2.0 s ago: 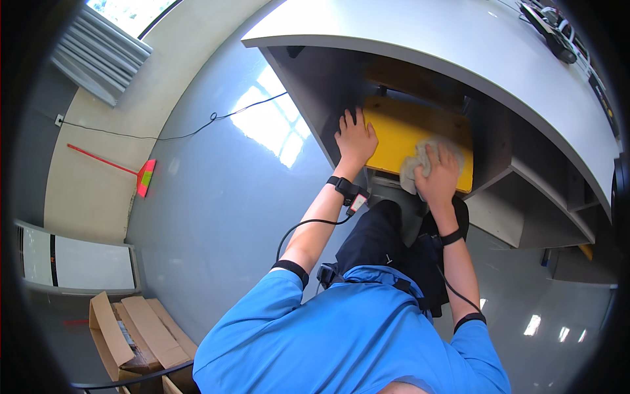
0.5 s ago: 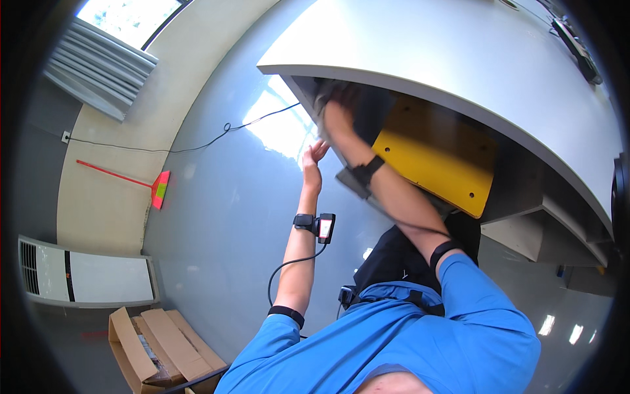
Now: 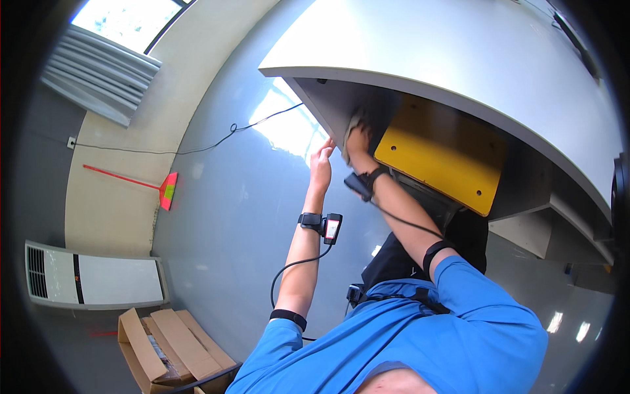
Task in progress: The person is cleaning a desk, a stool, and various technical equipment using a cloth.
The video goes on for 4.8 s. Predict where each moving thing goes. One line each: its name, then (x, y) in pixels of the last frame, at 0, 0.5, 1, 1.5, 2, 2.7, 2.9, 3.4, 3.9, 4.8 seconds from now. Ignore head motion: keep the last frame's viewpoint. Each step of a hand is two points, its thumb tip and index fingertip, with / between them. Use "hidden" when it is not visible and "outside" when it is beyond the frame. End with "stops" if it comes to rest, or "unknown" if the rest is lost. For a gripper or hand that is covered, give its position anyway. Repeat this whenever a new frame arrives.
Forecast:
grey cleaning cloth: (352, 133) (340, 120) (348, 131) (355, 146) (317, 101) (354, 175) (384, 201) (577, 268) (543, 165) (535, 185)
left hand: (328, 148)/(333, 131) (332, 144)/(339, 138) (317, 137)/(339, 134) (331, 141)/(335, 135) (319, 148)/(333, 143) (342, 142)/(332, 135) (356, 148)/(336, 136) (482, 164)/(482, 146) (484, 163)/(480, 144) (480, 162)/(477, 141)
right hand: (349, 127)/(361, 120) (343, 117)/(363, 106) (336, 139)/(366, 115) (346, 152)/(369, 128) (309, 102)/(353, 76) (348, 167)/(358, 155) (381, 191)/(384, 178) (576, 269)/(585, 259) (541, 147)/(551, 133) (540, 186)/(548, 186)

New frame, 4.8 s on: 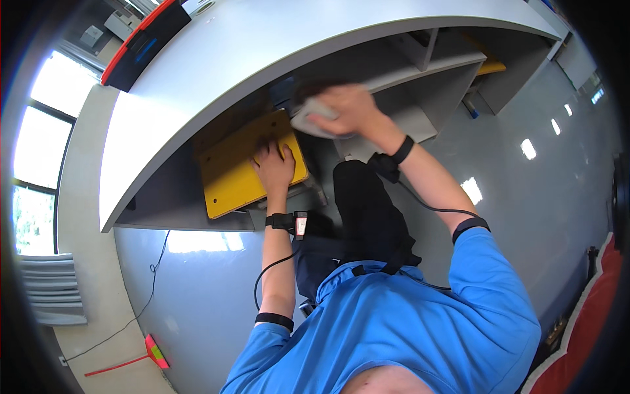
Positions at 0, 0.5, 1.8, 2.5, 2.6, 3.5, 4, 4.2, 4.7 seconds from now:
grey cleaning cloth: (313, 117) (349, 107) (340, 151) (334, 146) (342, 137) (345, 161) (337, 153) (343, 161) (407, 126)
left hand: (284, 147)/(271, 137) (286, 148)/(272, 138) (285, 151)/(272, 140) (283, 147)/(270, 136) (289, 143)/(276, 131) (288, 144)/(276, 134) (276, 152)/(267, 142) (285, 154)/(280, 147) (331, 156)/(310, 149)
right hand: (315, 114)/(326, 103) (348, 102)/(353, 88) (328, 150)/(330, 134) (326, 132)/(324, 135) (332, 130)/(328, 135) (333, 128)/(328, 132) (333, 155)/(333, 141) (348, 158)/(342, 143) (407, 132)/(405, 117)

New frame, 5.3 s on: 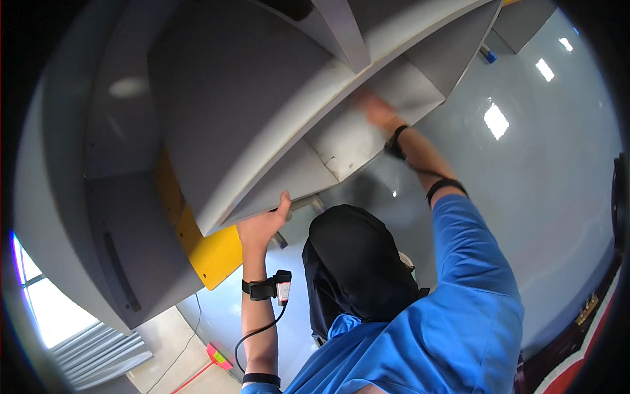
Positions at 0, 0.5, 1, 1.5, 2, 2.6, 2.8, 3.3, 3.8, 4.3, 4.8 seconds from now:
grey cleaning cloth: (366, 102) (374, 116) (363, 118) (363, 92) (372, 141) (460, 16) (464, 25) (441, 47) (436, 77) (436, 62) (446, 65)
left hand: (287, 193)/(271, 188) (282, 194)/(265, 188) (279, 191)/(263, 182) (289, 187)/(276, 183) (284, 189)/(271, 183) (284, 183)/(265, 166) (284, 183)/(268, 166) (280, 188)/(264, 173) (280, 186)/(261, 171) (281, 189)/(266, 176) (278, 190)/(260, 174)
right hand: (368, 108)/(353, 97) (368, 129)/(361, 108) (367, 124)/(350, 112) (346, 101)/(343, 80) (382, 148)/(363, 133) (468, 11)/outside (452, 33)/(485, 7) (432, 36)/(449, 32) (435, 65)/(443, 60) (439, 45)/(451, 41) (436, 47)/(444, 37)

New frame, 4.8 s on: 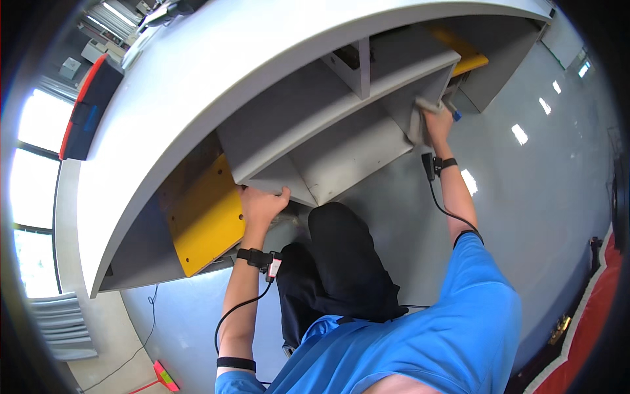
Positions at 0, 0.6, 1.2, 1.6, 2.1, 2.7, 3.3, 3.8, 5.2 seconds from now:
grey cleaning cloth: (422, 118) (415, 149) (436, 172) (452, 55) (413, 64) (426, 52) (406, 56) (421, 45) (482, 101)
yellow-topped stool: (465, 55) (465, 55) (465, 55) (465, 55) (465, 55) (465, 55) (465, 55) (465, 55) (491, 88)
left hand: (283, 190)/(269, 175) (289, 187)/(278, 176) (288, 186)/(275, 173) (298, 177)/(284, 178) (296, 179)/(284, 179) (273, 183)/(260, 170) (266, 188)/(242, 175) (384, 165)/(369, 159) (461, 96)/(447, 75)
right hand: (417, 104)/(424, 97) (419, 142)/(426, 139) (453, 163)/(456, 155) (431, 60)/(435, 57) (402, 73)/(399, 70) (408, 69)/(411, 51) (404, 65)/(405, 50) (414, 48)/(422, 34) (479, 112)/(482, 97)

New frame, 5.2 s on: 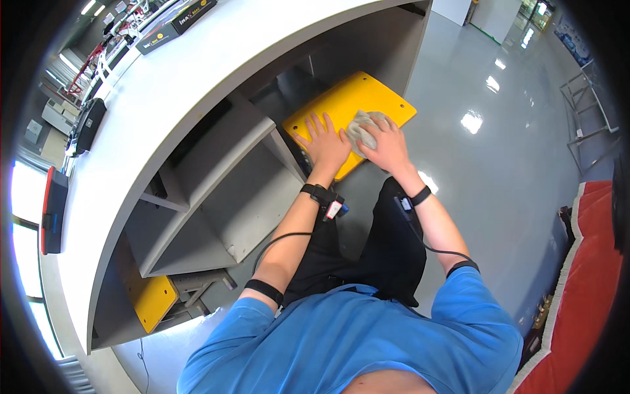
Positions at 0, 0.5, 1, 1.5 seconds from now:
grey cleaning cloth: (364, 130) (364, 150) (413, 112) (353, 181)
yellow-topped stool: (349, 122) (363, 136) (366, 142) (373, 143)
left hand: (340, 131)/(323, 114) (338, 138)/(334, 123) (341, 135)/(327, 120) (324, 132)/(327, 133)
right hand: (361, 143)/(364, 125) (362, 166)/(360, 145) (411, 116)/(414, 101) (359, 199)/(350, 176)

